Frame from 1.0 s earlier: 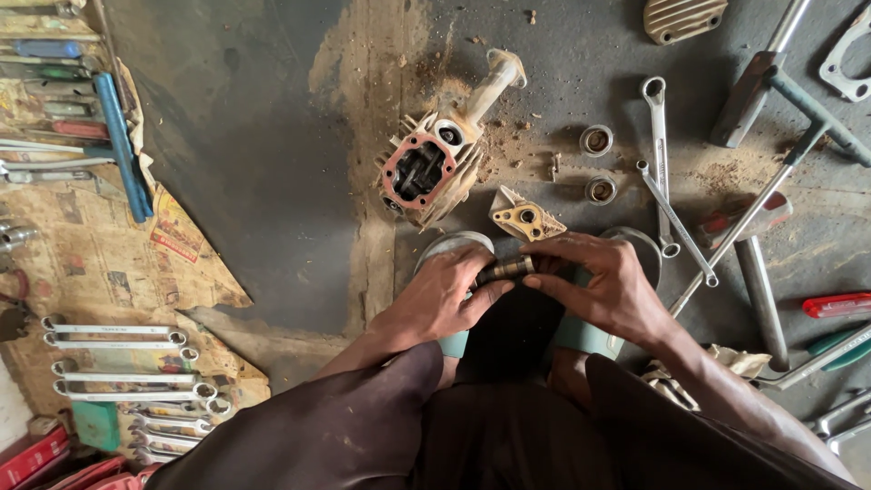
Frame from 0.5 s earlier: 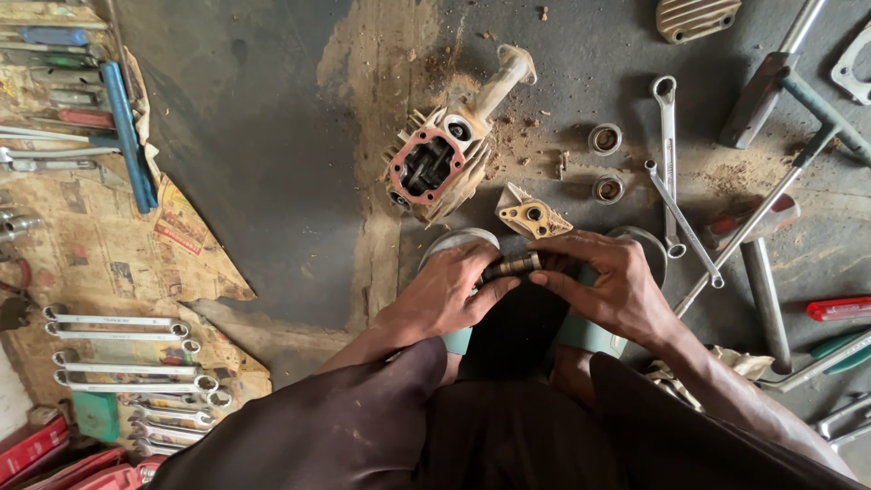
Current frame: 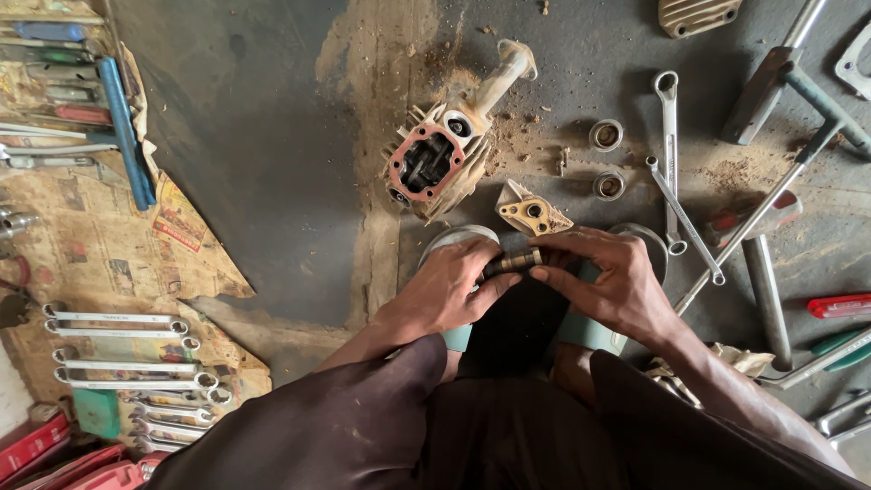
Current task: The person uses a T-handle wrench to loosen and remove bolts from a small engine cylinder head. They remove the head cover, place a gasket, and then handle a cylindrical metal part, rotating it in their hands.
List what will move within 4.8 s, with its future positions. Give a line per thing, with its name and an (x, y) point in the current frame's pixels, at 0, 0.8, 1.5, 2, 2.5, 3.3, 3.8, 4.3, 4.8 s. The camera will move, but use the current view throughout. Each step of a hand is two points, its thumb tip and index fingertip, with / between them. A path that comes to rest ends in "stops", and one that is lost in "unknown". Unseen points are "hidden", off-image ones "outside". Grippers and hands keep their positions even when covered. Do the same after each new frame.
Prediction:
left hand: (515, 281)/(503, 262) (517, 282)/(505, 261) (514, 279)/(500, 261) (519, 281)/(504, 222) (502, 253)/(519, 229) (513, 277)/(493, 240) (513, 277)/(493, 244) (511, 280)/(500, 252) (508, 278)/(494, 248)
right hand: (538, 279)/(537, 239) (540, 278)/(534, 241) (536, 273)/(535, 237) (547, 263)/(536, 244) (498, 303)/(491, 283) (524, 278)/(516, 237) (525, 276)/(522, 237) (519, 259)/(521, 272) (525, 259)/(515, 250)

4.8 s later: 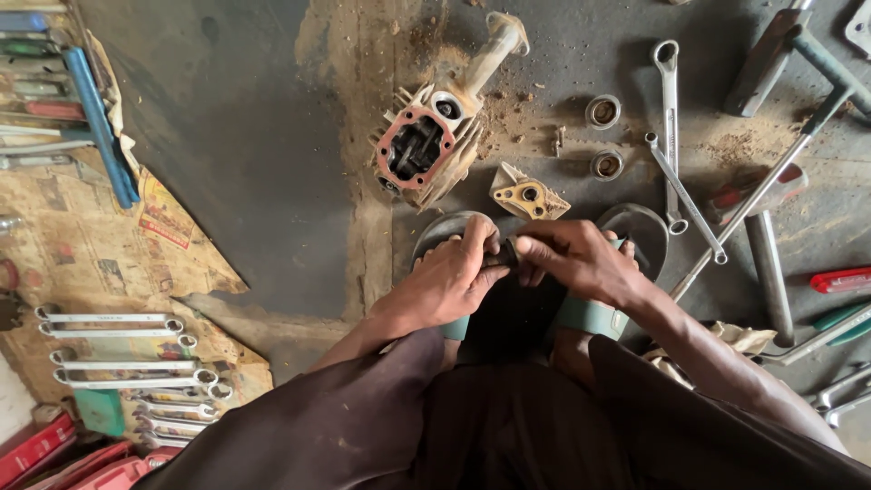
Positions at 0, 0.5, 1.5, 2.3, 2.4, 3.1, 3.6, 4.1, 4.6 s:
left hand: (503, 270)/(489, 239) (504, 272)/(488, 242) (503, 273)/(489, 244) (504, 272)/(493, 245) (503, 272)/(492, 245) (505, 270)/(497, 236) (509, 267)/(506, 244) stops
right hand: (520, 249)/(510, 240) (528, 275)/(519, 232) (515, 269)/(506, 228) (517, 269)/(513, 232) (520, 268)/(513, 233) (520, 259)/(515, 234) (526, 252)/(522, 229) stops

